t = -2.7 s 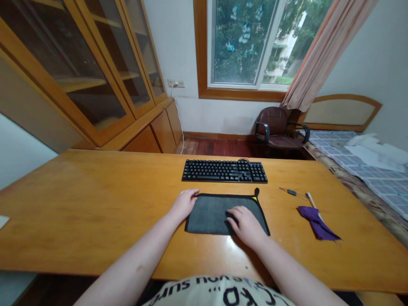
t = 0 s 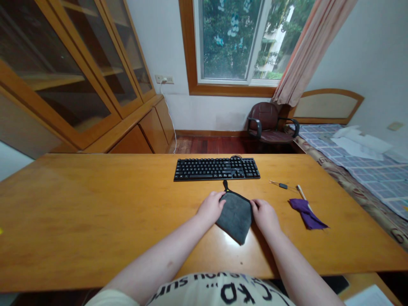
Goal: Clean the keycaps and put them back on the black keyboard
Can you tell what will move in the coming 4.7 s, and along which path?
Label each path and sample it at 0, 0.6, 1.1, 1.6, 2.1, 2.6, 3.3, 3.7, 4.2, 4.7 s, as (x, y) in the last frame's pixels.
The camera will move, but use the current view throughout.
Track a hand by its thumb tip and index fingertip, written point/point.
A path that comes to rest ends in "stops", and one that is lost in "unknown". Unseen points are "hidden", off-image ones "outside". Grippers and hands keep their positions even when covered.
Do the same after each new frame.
dark gray cleaning cloth: (235, 217) (234, 215) (234, 216) (232, 216) (227, 207) (195, 167) (188, 169) stops
purple cloth: (307, 214) (307, 214) (307, 214) (307, 214) (307, 214) (307, 214) (307, 214) (294, 204) (233, 206) (222, 199)
left hand: (224, 201)/(225, 192) (242, 217)/(240, 197) (225, 207)/(219, 191) (219, 213)/(211, 192) (218, 204)/(213, 186) (188, 170)/(187, 159) (201, 191)/(202, 195) (219, 210)/(221, 212) (229, 214)/(231, 207) (200, 205)/(206, 200)
right hand: (252, 201)/(249, 203) (234, 211)/(233, 195) (244, 210)/(248, 198) (237, 202)/(241, 200) (242, 190)/(241, 190) (206, 163)/(210, 155) (283, 199)/(287, 197) (290, 209)/(291, 209) (240, 203)/(236, 200) (241, 199)/(237, 193)

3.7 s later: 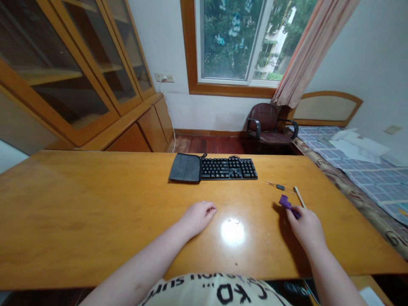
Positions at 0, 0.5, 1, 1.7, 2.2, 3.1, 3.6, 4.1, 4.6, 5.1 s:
purple cloth: (289, 206) (226, 207) (216, 199) (213, 205) (215, 202) (213, 202) (213, 201) (211, 203) stops
left hand: (215, 210)/(217, 213) (225, 215)/(227, 207) (196, 205)/(202, 200) (195, 209)/(196, 210) (196, 198)/(199, 198) (196, 195)/(198, 192) (212, 228)/(214, 205) (193, 201)/(191, 196) (193, 199)/(196, 193) (193, 198)/(196, 195)
right hand: (286, 210)/(287, 210) (236, 204)/(232, 201) (237, 200)/(234, 194) (236, 207)/(235, 207) (240, 201)/(238, 203) (240, 200)/(239, 203) (226, 222)/(226, 203) (235, 205)/(234, 205) (232, 201)/(231, 199) (233, 205)/(233, 207)

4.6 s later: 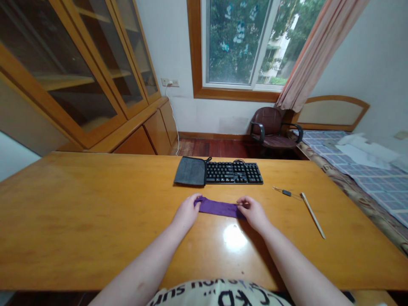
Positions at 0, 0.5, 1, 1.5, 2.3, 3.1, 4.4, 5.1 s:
purple cloth: (220, 208) (219, 209) (219, 209) (217, 208) (222, 209) (232, 211) (204, 198) (184, 170)
left hand: (199, 203)/(202, 196) (198, 202)/(201, 199) (199, 202)/(201, 199) (195, 201)/(199, 198) (209, 200)/(209, 196) (220, 202)/(223, 198) (202, 188)/(202, 185) (187, 159)/(189, 152)
right hand: (238, 206)/(237, 204) (239, 210)/(238, 212) (242, 210)/(240, 213) (240, 203)/(240, 206) (240, 203)/(235, 203) (239, 207)/(241, 203) (228, 208)/(227, 201) (282, 209)/(284, 207)

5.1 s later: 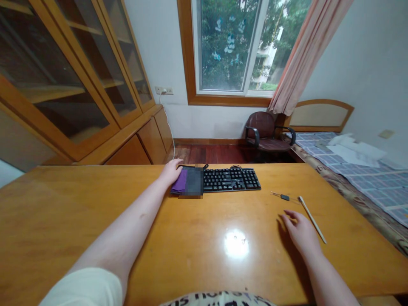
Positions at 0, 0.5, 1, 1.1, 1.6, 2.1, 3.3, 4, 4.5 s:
purple cloth: (180, 180) (214, 188) (258, 198) stops
long pale cleaning brush: (312, 219) (315, 220) (235, 214) (230, 214) (193, 188) (188, 181) (266, 199) stops
black-handled keycap puller: (285, 197) (285, 197) (285, 197) (285, 197) (285, 197) (285, 198) (190, 178) (274, 202) (274, 202)
black keyboard: (217, 179) (217, 179) (217, 179) (217, 179) (217, 179) (217, 179) (217, 179) (228, 186) (292, 200)
left hand: (184, 168)/(185, 161) (195, 183)/(192, 168) (233, 217)/(233, 211) (233, 219)/(228, 213) (198, 187)/(197, 183) (191, 178)/(190, 179) (175, 186)/(171, 179) (185, 183)/(184, 180) (247, 200)/(243, 193)
right hand: (282, 215)/(283, 213) (318, 226)/(319, 229) (234, 217)/(229, 220) (230, 219)/(225, 225) (258, 209)/(256, 207) (287, 201)/(286, 198) (193, 175)/(198, 175) (267, 181)/(275, 181) (338, 194)/(334, 195)

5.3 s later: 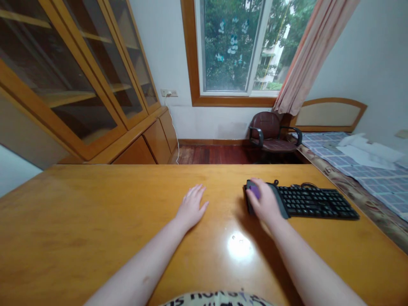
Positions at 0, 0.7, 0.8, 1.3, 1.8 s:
left hand: (208, 203)/(207, 189) (213, 216)/(207, 196) unknown
right hand: (250, 192)/(252, 180) (215, 211)/(224, 193) (215, 211)/(224, 193) (245, 240)/(241, 228) outside

